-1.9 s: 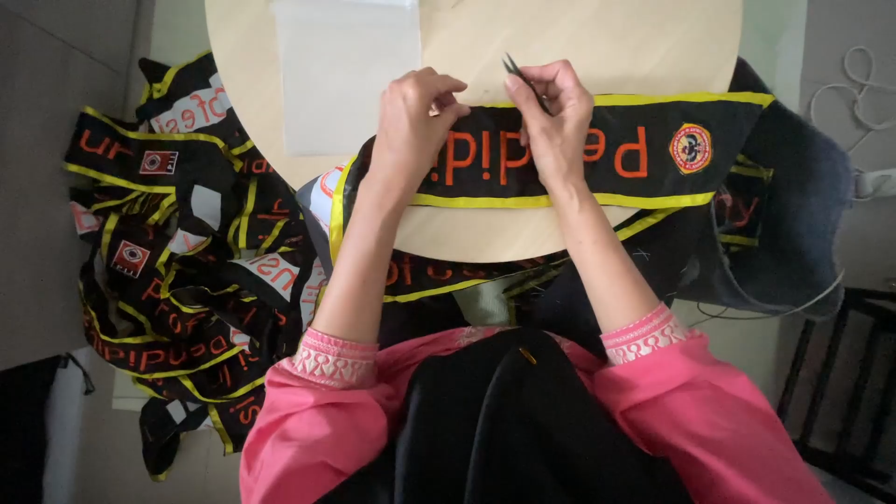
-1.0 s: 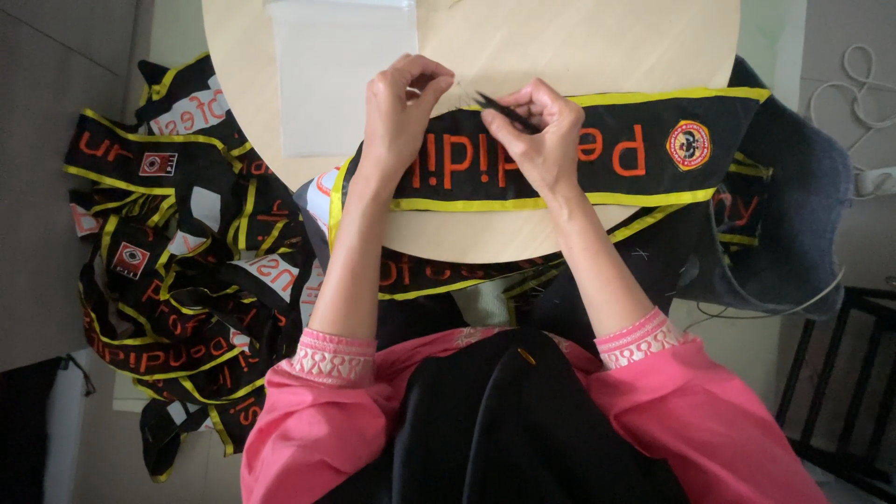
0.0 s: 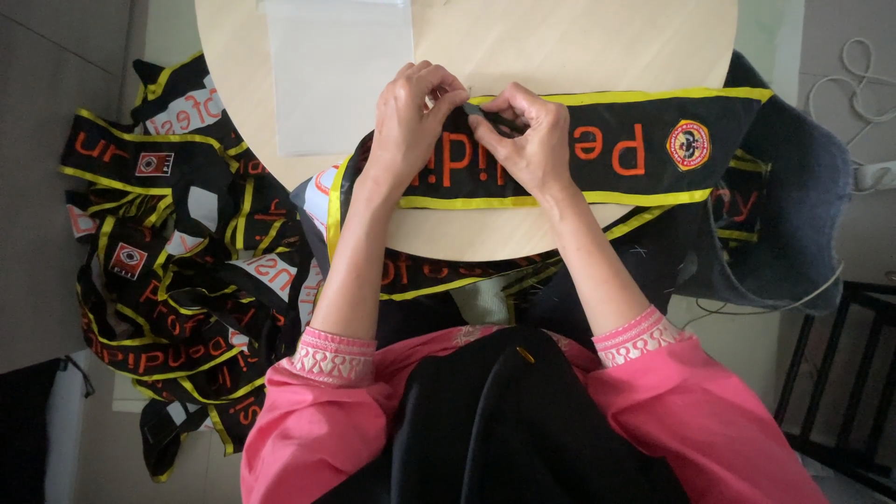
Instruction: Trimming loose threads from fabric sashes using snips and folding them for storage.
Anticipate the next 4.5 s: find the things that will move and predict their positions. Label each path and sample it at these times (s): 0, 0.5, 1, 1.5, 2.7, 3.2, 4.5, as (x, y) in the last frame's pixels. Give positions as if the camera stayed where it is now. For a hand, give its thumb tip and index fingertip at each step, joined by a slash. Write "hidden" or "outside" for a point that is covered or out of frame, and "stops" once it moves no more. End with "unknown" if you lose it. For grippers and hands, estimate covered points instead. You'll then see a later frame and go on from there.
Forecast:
black sash with yellow trim and orange lettering: (469, 161) (474, 160) (469, 166) (493, 171) (482, 287) (478, 223) (416, 235)
black thread snips: (496, 120) (502, 105) (496, 114) (555, 94) (639, 167) (576, 133) (593, 173)
left hand: (463, 91)/(458, 100) (459, 91)/(459, 93) (463, 76)/(453, 82) (438, 135)/(409, 121) (299, 327)/(335, 298) (281, 230)/(301, 190) (526, 162)/(529, 160)
right hand: (472, 116)/(487, 125) (486, 102)/(494, 112) (475, 112)/(489, 116) (541, 92)/(549, 87) (606, 152)/(627, 128) (560, 130)/(573, 125) (563, 184)/(576, 156)

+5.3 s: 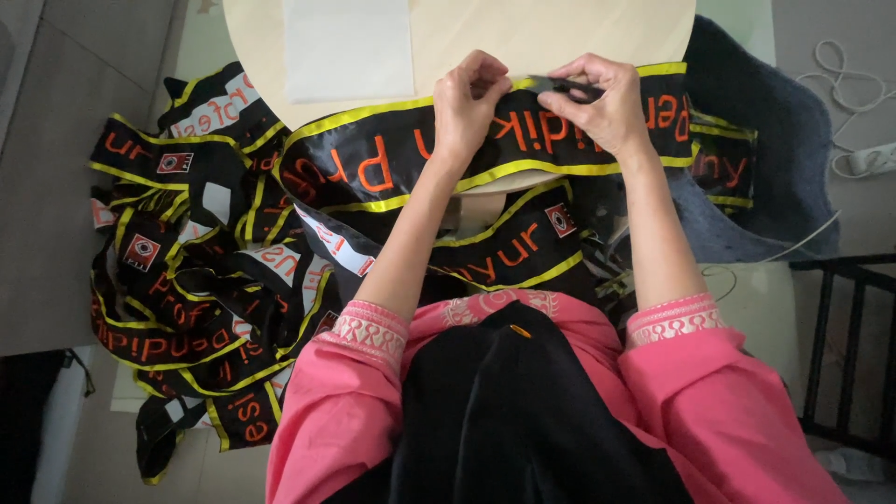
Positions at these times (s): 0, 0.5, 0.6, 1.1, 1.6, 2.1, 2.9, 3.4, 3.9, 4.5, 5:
black sash with yellow trim and orange lettering: (413, 154) (409, 153) (408, 153) (406, 152) (399, 158) (459, 140) (470, 152) (472, 151) (457, 153) stops
black thread snips: (564, 87) (543, 88) (540, 85) (549, 83) (558, 70) (591, 61) (535, 74) (533, 77) (491, 100) (483, 107) (491, 88)
left hand: (508, 81)/(503, 77) (504, 73)/(491, 69) (504, 74)/(491, 69) (504, 71)/(491, 69) (495, 116)/(495, 111) (373, 119)/(379, 96) (442, 131)/(431, 114) (437, 109)/(433, 116) (433, 100)/(428, 107) (426, 93)/(423, 101) (402, 86)/(418, 106)
right hand: (539, 99)/(547, 82) (521, 100)/(531, 83) (515, 96)/(526, 81) (521, 85)/(530, 79) (533, 72)/(543, 65) (563, 65)/(576, 53) (515, 78)/(522, 70) (510, 83)/(519, 72) (466, 113)/(476, 97) (461, 114)/(467, 112) (467, 90)/(481, 87)

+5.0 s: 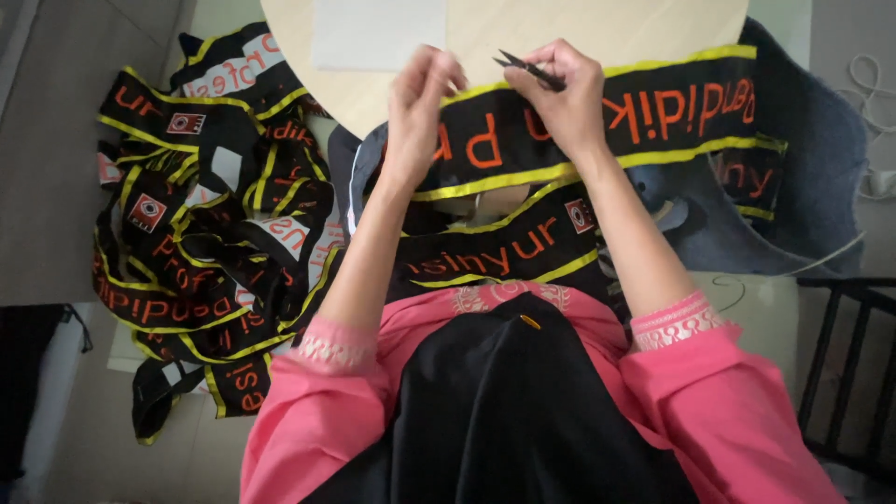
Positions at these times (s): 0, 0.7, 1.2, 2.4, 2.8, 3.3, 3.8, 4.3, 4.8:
black sash with yellow trim and orange lettering: (483, 141) (506, 130) (511, 128) (524, 117) (497, 144) (521, 148) (504, 125) (499, 130) (497, 132)
black thread snips: (532, 71) (559, 55) (557, 54) (563, 138) (562, 82) (648, 48) (674, 24) (578, 37) (631, 31)
left hand: (446, 60)/(458, 84) (505, 170)/(487, 145) (483, 151)/(479, 162) (500, 100)/(505, 109) (558, 237)/(516, 256) (335, 194)/(356, 175) (398, 109)/(418, 88) (488, 155)/(455, 102) (453, 147)/(422, 98)
right hand: (507, 72)/(520, 70) (532, 56)/(546, 48) (533, 56)/(545, 47) (537, 149)/(539, 141) (541, 83)/(550, 83) (629, 45)/(637, 44) (643, 10)/(645, 10) (541, 31)/outside (595, 17)/(605, 22)

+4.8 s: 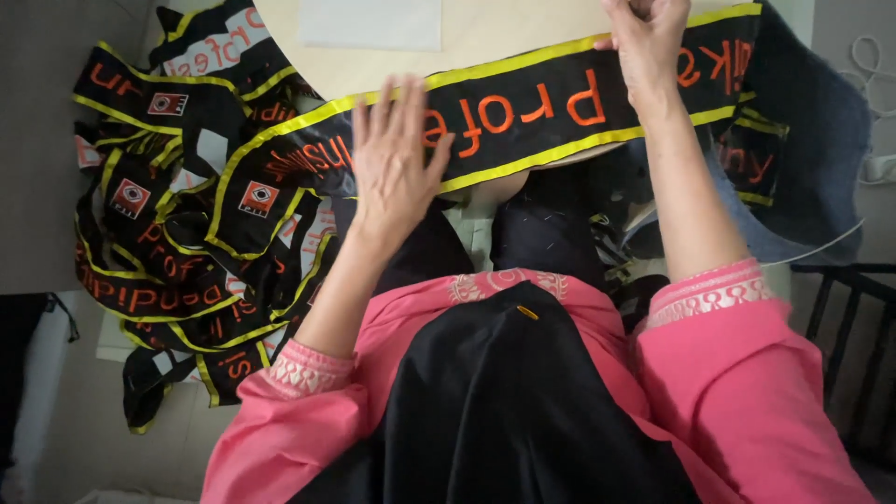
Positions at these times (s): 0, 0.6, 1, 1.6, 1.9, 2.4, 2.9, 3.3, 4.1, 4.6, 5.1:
black sash with yellow trim and orange lettering: (497, 115) (522, 93) (550, 111) (552, 103) (555, 95) (568, 103) (554, 103) (562, 103) (568, 127) (506, 95) (465, 13)
black thread snips: (640, 7) (600, 14) (574, 19) hidden hidden hidden outside outside outside outside outside
left hand: (451, 130)/(418, 78) (474, 128)/(457, 86) (519, 139)/(509, 90) (372, 122)/(360, 88) (460, 109)/(447, 70) (408, 104)/(402, 68) (326, 102)/(324, 111) (303, 107)/(302, 109) (469, 94)/(464, 90) (380, 53)/outside (412, 72)/outside
right hand: outside outside (550, 18)/(549, 13) outside/(661, 2) outside outside/(621, 4) outside/(626, 1) (618, 0)/outside unknown

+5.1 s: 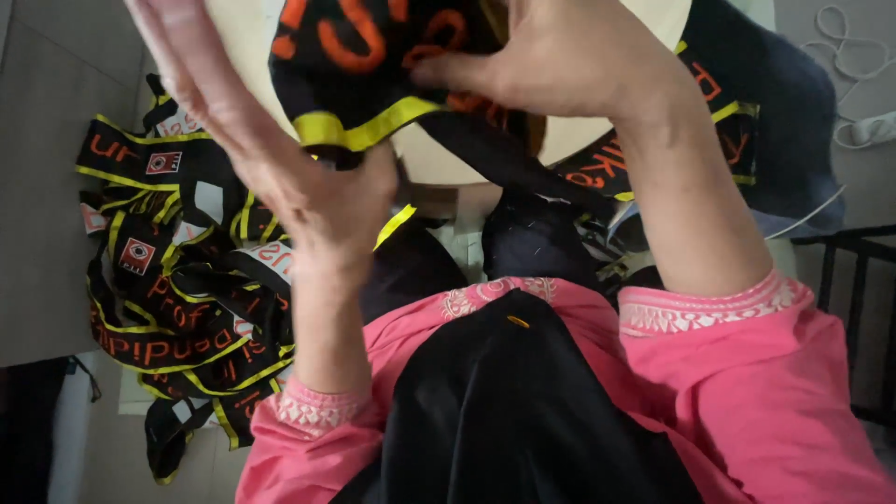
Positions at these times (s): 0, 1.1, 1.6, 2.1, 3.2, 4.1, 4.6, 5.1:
black sash with yellow trim and orange lettering: (399, 63) (424, 118) (434, 88) (465, 88) (511, 60) outside outside (574, 27)
left hand: (363, 118)/(276, 48) (327, 123)/(336, 141) (457, 145)/(406, 93) (366, 159)/(373, 139) (405, 80)/(407, 69) outside (431, 16)/(423, 28) (391, 24)/(364, 28)
right hand: (425, 83)/(423, 31) (452, 115)/(433, 95) unknown

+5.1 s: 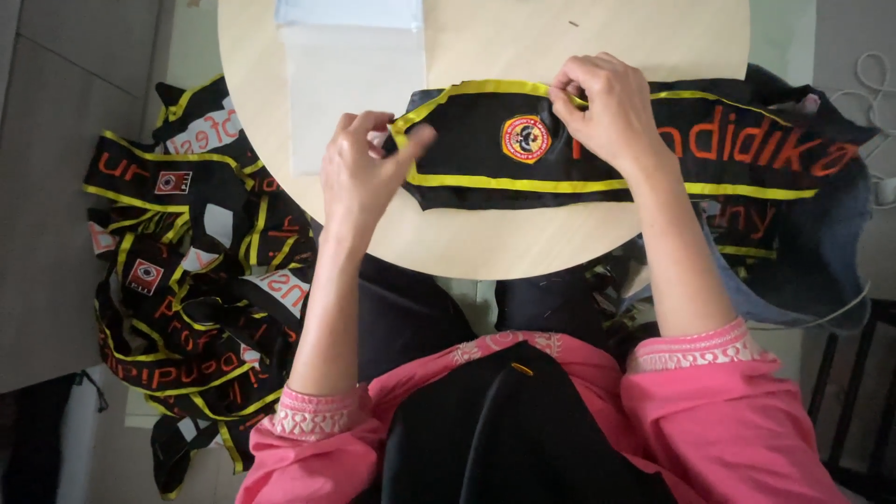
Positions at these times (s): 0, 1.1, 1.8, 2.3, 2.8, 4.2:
black sash with yellow trim and orange lettering: (616, 143) (525, 166) (542, 173) (556, 178) (535, 181) (487, 174)
left hand: (423, 132)/(392, 123) (452, 157)/(420, 117) (437, 172)/(397, 125) (428, 177)/(390, 130) (426, 181)/(387, 135) (243, 219)/(222, 203)
right hand: (553, 90)/(559, 98) (671, 138)/(681, 130) (825, 131)/(818, 124) (883, 147)/(883, 143) (755, 117)/(771, 97) (459, 219)/(444, 186)

